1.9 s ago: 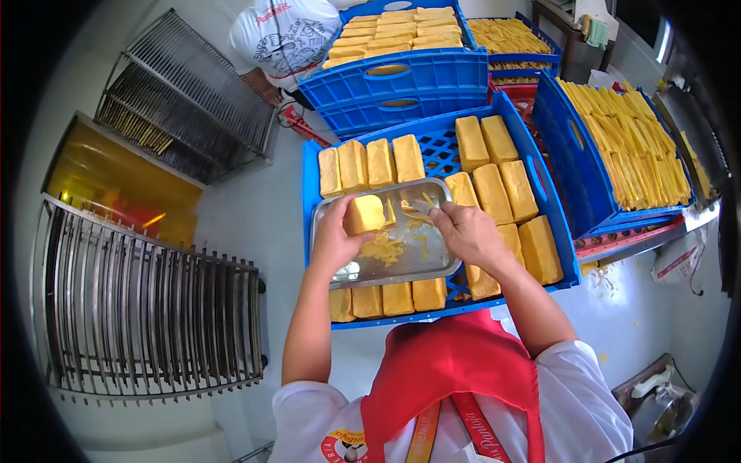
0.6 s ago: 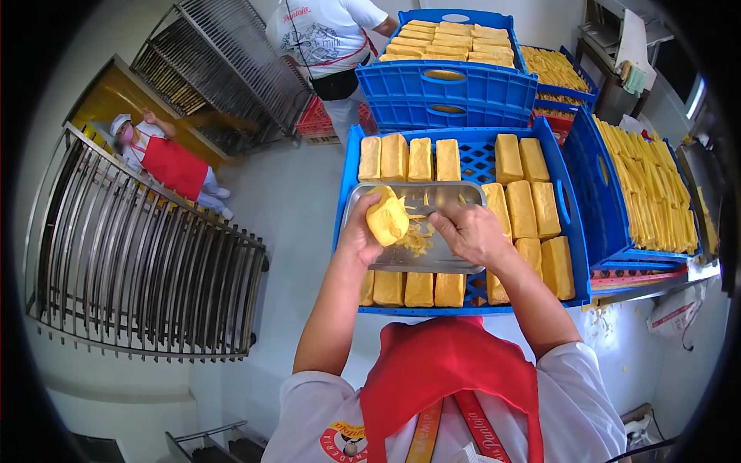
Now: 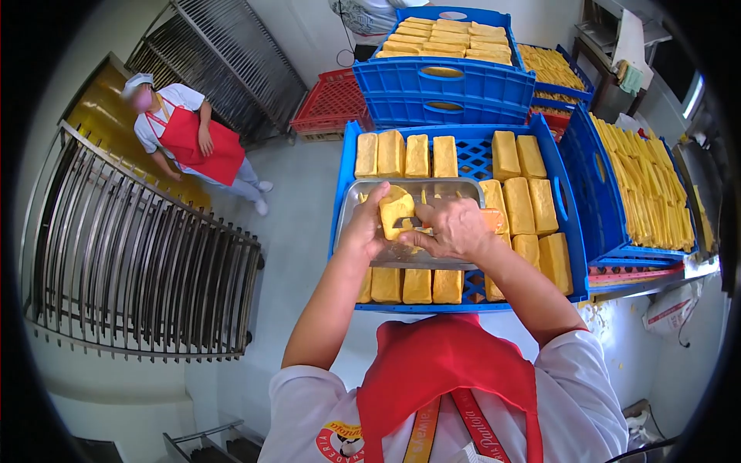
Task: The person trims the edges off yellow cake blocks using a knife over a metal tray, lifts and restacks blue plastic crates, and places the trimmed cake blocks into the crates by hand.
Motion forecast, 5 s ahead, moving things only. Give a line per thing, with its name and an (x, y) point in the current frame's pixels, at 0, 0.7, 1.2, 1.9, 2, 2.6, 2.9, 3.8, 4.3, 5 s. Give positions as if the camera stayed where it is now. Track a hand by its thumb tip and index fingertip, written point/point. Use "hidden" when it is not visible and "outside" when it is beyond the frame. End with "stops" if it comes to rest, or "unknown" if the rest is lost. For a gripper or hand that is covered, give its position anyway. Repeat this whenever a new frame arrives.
orange-handled knife: (446, 223) (521, 245) (565, 248) (564, 251) (562, 249) (451, 196) (424, 201) (421, 216) (448, 208) (442, 222)
yellow cake block: (397, 213) (464, 138) (470, 157) stops
yellow cake block: (505, 155) (505, 155) (509, 155) (503, 153) (503, 148) (412, 197) (391, 202) (394, 205) (373, 204) (410, 214)
left hand: (385, 184)/(399, 192) (482, 136)/(446, 108) (515, 141)/(492, 135) (516, 161)/(492, 137) (511, 140)/(486, 134) (391, 192)/(406, 182) (372, 208)/(383, 189) (368, 210)/(393, 204) (390, 226)/(354, 184) (410, 229)/(398, 197)
right hand: (404, 244)/(427, 219) (498, 246)/(512, 239) (551, 246)/(557, 245) (568, 225)/(552, 239) (567, 223)/(552, 238) (450, 196)/(455, 210) (419, 201)/(430, 216) (396, 232)/(422, 216) (423, 224)/(451, 205) (415, 246)/(449, 227)

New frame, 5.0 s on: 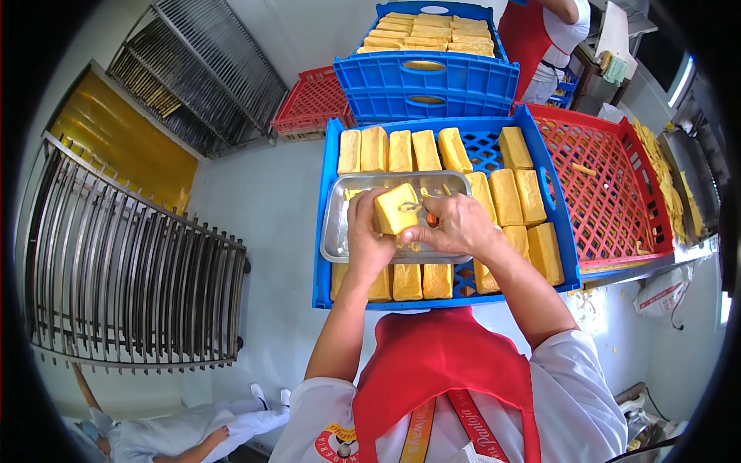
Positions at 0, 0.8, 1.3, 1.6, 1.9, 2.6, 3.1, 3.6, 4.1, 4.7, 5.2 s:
orange-handled knife: (430, 215) (427, 201) (417, 207) (429, 194) (424, 204) (424, 204) (423, 213) (484, 214) (588, 229) (632, 248) (620, 210)
yellow cake block: (396, 210) (371, 203) (376, 198) (389, 210) (390, 211) (380, 211) (387, 201) (386, 181) (478, 135) (471, 146) (471, 146)
yellow cake block: (515, 148) (515, 148) (515, 148) (515, 148) (515, 148) (515, 148) (515, 148) (515, 148) (515, 148) (500, 146) (538, 207)
left hand: (397, 224)/(383, 192) (371, 217)/(375, 198) (374, 213)/(383, 192) (392, 232)/(381, 193) (400, 238)/(388, 192) (357, 185)/(381, 193) (369, 182)/(395, 189) (389, 166)/(373, 161) (499, 141)/(476, 105) (514, 158)/(491, 133) (538, 210)/(519, 188)
right hand: (403, 241)/(437, 220) (394, 227)/(434, 212) (390, 223)/(428, 231) (409, 239)/(430, 199) (401, 242)/(430, 214) (406, 247)/(425, 197) (402, 232)/(427, 214) (449, 249)/(462, 214) (571, 236)/(584, 233) (624, 250)/(626, 248) (609, 202)/(608, 192)

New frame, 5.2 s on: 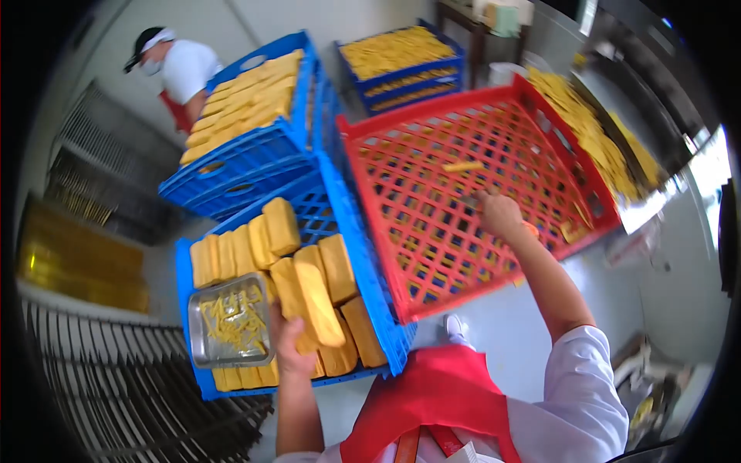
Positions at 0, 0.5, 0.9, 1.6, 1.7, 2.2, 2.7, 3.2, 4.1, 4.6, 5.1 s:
orange-handled knife: (504, 216) (487, 178) (480, 186) (393, 122) (394, 156) (296, 328) (231, 369) (227, 335) (224, 308) (212, 310) (212, 319)
yellow cake block: (316, 299) (309, 349) (331, 322) (313, 382) (312, 384) (256, 365) (238, 387) (247, 351) (219, 325) (214, 308) (203, 306)
thin yellow cake strip: (463, 167) (455, 170) (457, 174) (359, 2) (353, 15) hidden hidden hidden hidden hidden hidden
left hand: (289, 321)/(283, 290) (303, 355)/(292, 338) (329, 333)/(303, 309) (308, 397)/(288, 378) (304, 402)/(286, 380) (219, 364)/(240, 348) (207, 366)/(230, 358) (233, 327)/(244, 318) (210, 299)/(229, 302) (204, 287)/(218, 290) (195, 290)/(204, 292)
right hand: (483, 213)/(481, 198) (473, 172)/(472, 169) (473, 190)/(476, 184) (376, 131)/(378, 115) (380, 166)/(383, 155) (288, 342)/(306, 329) (255, 406)/(239, 364) (254, 371)/(227, 336) (225, 343)/(233, 306) (211, 342)/(223, 306) (199, 332)/(220, 316)

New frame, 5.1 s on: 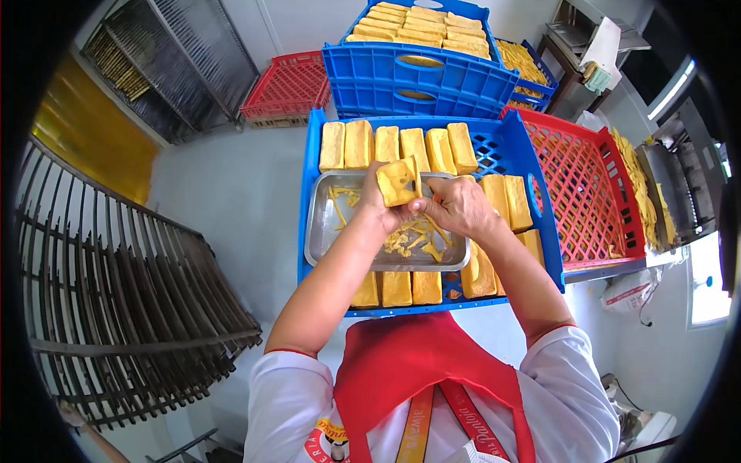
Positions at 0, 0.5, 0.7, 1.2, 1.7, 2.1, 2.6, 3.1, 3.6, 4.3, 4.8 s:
orange-handled knife: (433, 197) (431, 206) (430, 212) (437, 213) (443, 216) (462, 217) (460, 205) (452, 213) (446, 232) (543, 202) (560, 219)
yellow cake block: (398, 182) (394, 190) (396, 190) (393, 204) (407, 208) (391, 197) (423, 216) (420, 205) (407, 190) (364, 223) (381, 219)
left hand: (389, 160)/(407, 166) (367, 184)/(392, 175) (367, 186)/(395, 173) (372, 178)/(385, 179) (393, 182)/(411, 187) (385, 187)/(376, 165) (422, 219)/(402, 172) (418, 199)/(403, 164) (406, 185)/(386, 157) (372, 245)/(351, 199) (393, 226)/(370, 204)
right hand: (409, 207)/(434, 198) (399, 223)/(432, 202) (400, 223)/(430, 214) (431, 214)/(445, 225) (426, 216)/(442, 223) (452, 209)/(458, 215) (450, 179)/(444, 198) (437, 210)/(441, 220) (432, 220)/(436, 244) (524, 208)/(538, 198) (545, 226)/(549, 224)

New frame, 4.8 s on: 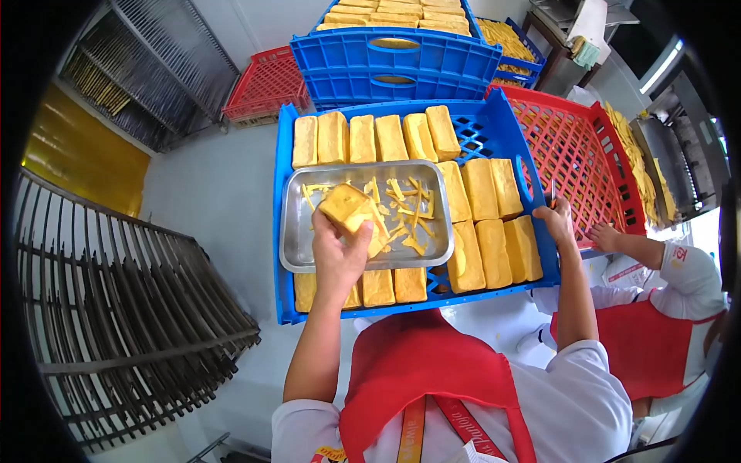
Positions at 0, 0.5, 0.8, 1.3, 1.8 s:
orange-handled knife: (553, 203) (537, 216) (483, 218) (346, 202) (337, 200)
yellow cake block: (419, 138) (417, 138) (376, 135) (272, 128) (270, 124)
yellow cake block: (442, 132) (439, 135) (400, 133) (293, 124) (291, 120)
yellow cake block: (353, 218) (338, 211) (302, 176) (209, 167) (207, 156)
blue plastic crate: (411, 206) (402, 203) (363, 198) (264, 187) (260, 180)
metal tray: (366, 216) (361, 206) (318, 194) (211, 182) (210, 176)
left hand: (365, 223)/(340, 202) (337, 203)/(317, 193) (319, 184)/(270, 176) (233, 257)/(206, 255) (158, 213)/(143, 208)
right hand: (538, 210)/(542, 208) (523, 220)/(523, 215) (470, 208)/(475, 205) (324, 191)/(340, 189) (312, 190)/(328, 183)

